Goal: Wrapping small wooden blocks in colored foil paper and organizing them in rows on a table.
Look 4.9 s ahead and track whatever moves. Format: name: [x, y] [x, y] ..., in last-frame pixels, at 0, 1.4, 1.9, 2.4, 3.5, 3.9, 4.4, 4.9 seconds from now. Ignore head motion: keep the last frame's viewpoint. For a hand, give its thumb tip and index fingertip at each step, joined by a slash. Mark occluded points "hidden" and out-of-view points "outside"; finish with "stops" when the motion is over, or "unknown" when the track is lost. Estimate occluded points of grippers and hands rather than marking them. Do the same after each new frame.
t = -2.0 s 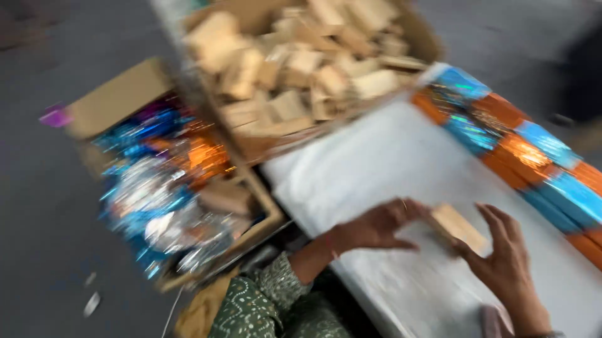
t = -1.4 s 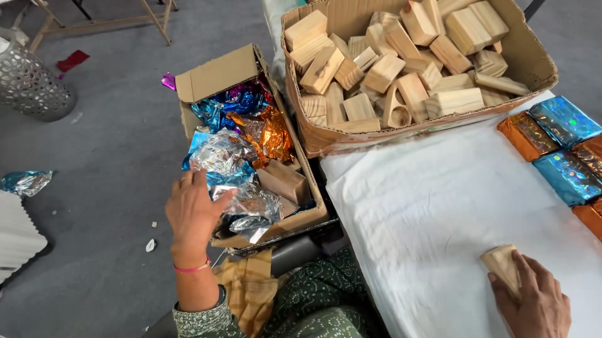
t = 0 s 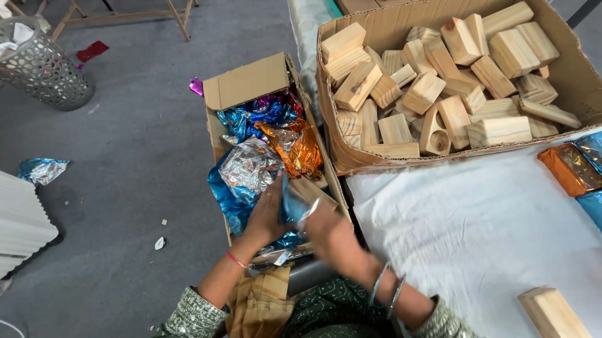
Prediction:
small pale wooden block: [555, 315] [555, 315] [555, 315] [555, 315] [555, 315] [555, 315] [555, 315] outside
blue and silver foil sheet: [295, 207] [316, 234] [365, 246] [465, 286] [527, 326] [541, 329] [476, 303] [428, 265]
left hand: [297, 228]/[279, 170] [298, 205]/[312, 181] [305, 203]/[316, 178] [301, 204]/[312, 179] [469, 247]/[504, 221] [473, 253]/[516, 214] [469, 221]/[473, 211] [455, 201]/[461, 196]
right hand: [310, 229]/[307, 227] [323, 278]/[321, 273] [404, 291]/[409, 283] outside outside outside outside outside

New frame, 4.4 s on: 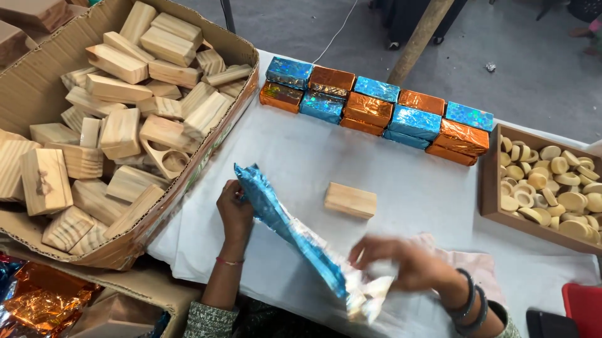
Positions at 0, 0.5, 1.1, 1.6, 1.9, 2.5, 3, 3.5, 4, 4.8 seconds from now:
small pale wooden block: [351, 200] [358, 195] [418, 182] stops
blue and silver foil sheet: [303, 239] [258, 255] [262, 247] [261, 247] [266, 242] [347, 230] [342, 221] [344, 219] [349, 213] [344, 204]
left hand: [254, 191]/[247, 184] [231, 190]/[231, 182] [229, 242]/[228, 232] [251, 207]/[251, 197] [274, 175]/[273, 166] [262, 179]/[264, 168] [307, 191]/[292, 166] [300, 184]/[301, 181] [299, 162]/[302, 144] [327, 195]/[321, 166]
right hand: [373, 296]/[355, 273] [365, 213]/[362, 180] [310, 237]/[316, 198] [312, 242]/[313, 221] [300, 256]/[306, 229] [372, 201]/[366, 182] [367, 190]/[355, 176] [363, 191]/[354, 178] [336, 221]/[329, 194] [381, 214]/[381, 194]

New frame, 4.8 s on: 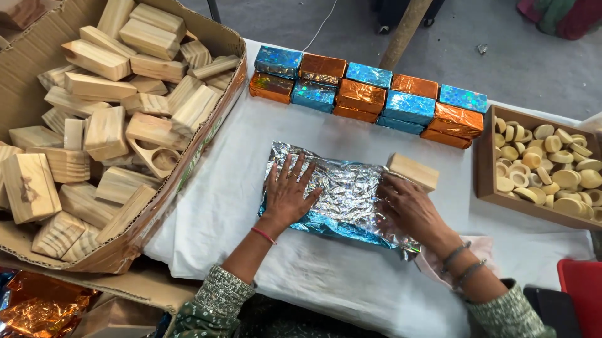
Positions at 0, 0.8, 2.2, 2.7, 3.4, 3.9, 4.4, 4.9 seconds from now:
left hand: [321, 190]/[313, 161] [339, 200]/[307, 158] [331, 196]/[317, 162] [335, 219]/[327, 204] [341, 223]/[333, 218] [338, 221]/[334, 220] [338, 225]/[334, 223] [342, 221]/[338, 223]
right hand: [375, 207]/[375, 187] [347, 236]/[347, 225] [339, 201]/[342, 172] [335, 212]/[340, 173] [337, 205]/[340, 174] stops

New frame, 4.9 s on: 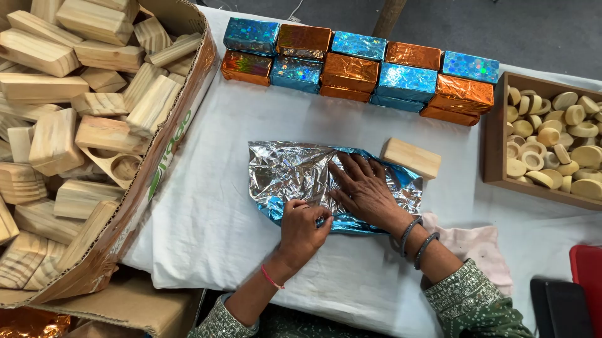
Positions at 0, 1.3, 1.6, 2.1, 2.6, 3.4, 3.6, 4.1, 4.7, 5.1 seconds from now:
blue and silver foil sheet: [333, 189] [332, 189] [329, 192] [329, 193] [335, 201] [334, 202] [335, 202] stops
left hand: [334, 218]/[330, 219] [336, 223]/[335, 220] [332, 225]/[327, 213] [316, 226]/[326, 208] [323, 220]/[327, 201] [326, 227]/[330, 202] stops
right hand: [331, 194]/[331, 163] [322, 200]/[333, 164] [337, 196]/[335, 180] [352, 225]/[344, 217] [349, 229]/[340, 217] [347, 232]/[335, 222] [349, 232]/[340, 225] [352, 229]/[343, 221] [346, 221]/[346, 215] [356, 211]/[355, 209]

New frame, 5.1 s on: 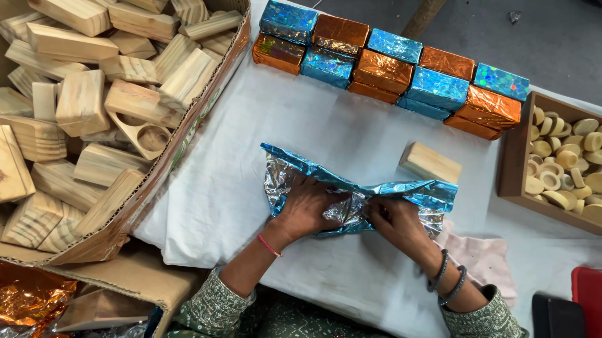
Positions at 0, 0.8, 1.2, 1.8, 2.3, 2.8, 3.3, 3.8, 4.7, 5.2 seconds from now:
blue and silver foil sheet: [355, 200] [352, 201] [352, 198] [347, 187] [349, 206] [350, 195] [347, 191] [341, 192] [358, 193] [357, 191]
left hand: [340, 225]/[346, 196] [339, 203]/[347, 194] [337, 199]/[326, 193] [316, 173]/[315, 154] [302, 242]/[302, 208] [294, 202]/[287, 192] [285, 194]/[290, 177] [382, 274]/[386, 252] [356, 238]/[356, 203] [353, 242]/[359, 203]
right hand: [371, 210]/[369, 208] [372, 233]/[366, 215] [375, 255]/[365, 235] [390, 199]/[393, 174] [409, 261]/[384, 218] [416, 206]/[413, 192] [404, 206]/[408, 187] [404, 204]/[408, 193] [454, 234]/[453, 228] [377, 219]/[370, 199]

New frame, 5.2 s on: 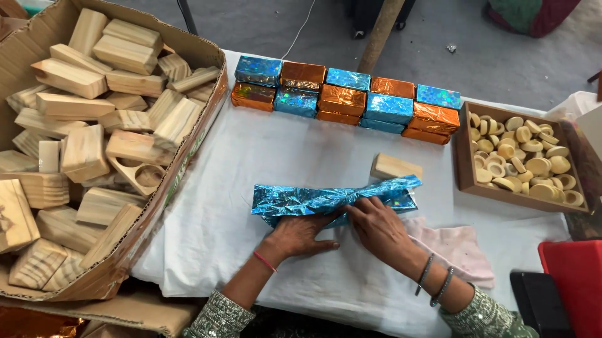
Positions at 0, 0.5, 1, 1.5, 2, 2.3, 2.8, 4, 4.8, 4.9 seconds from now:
small pale wooden block: [397, 168] [397, 168] [397, 168] [397, 168] [397, 168] [397, 168] [397, 168] [324, 237] [341, 187] [341, 189]
blue and silver foil sheet: [334, 201] [334, 192] [328, 188] [325, 189] [328, 187] [330, 186] [335, 191] [337, 190] [330, 189] [331, 188]
left hand: [338, 248]/[338, 212] [341, 246]/[343, 206] [296, 187]/[294, 165] [295, 190]/[291, 168] [279, 181]/[274, 160] [310, 197]/[313, 176] [337, 207]/[335, 175] [338, 208]/[334, 173] [338, 215]/[320, 163] [334, 207]/[317, 159]
right hand: [355, 223]/[346, 205] [340, 193]/[334, 168] [334, 184]/[334, 166] [342, 186]/[343, 166] [347, 188]/[347, 168] [346, 189]/[347, 167] [348, 187]/[355, 165] [339, 263]/[335, 222] [346, 206]/[341, 175] [345, 207]/[340, 176]

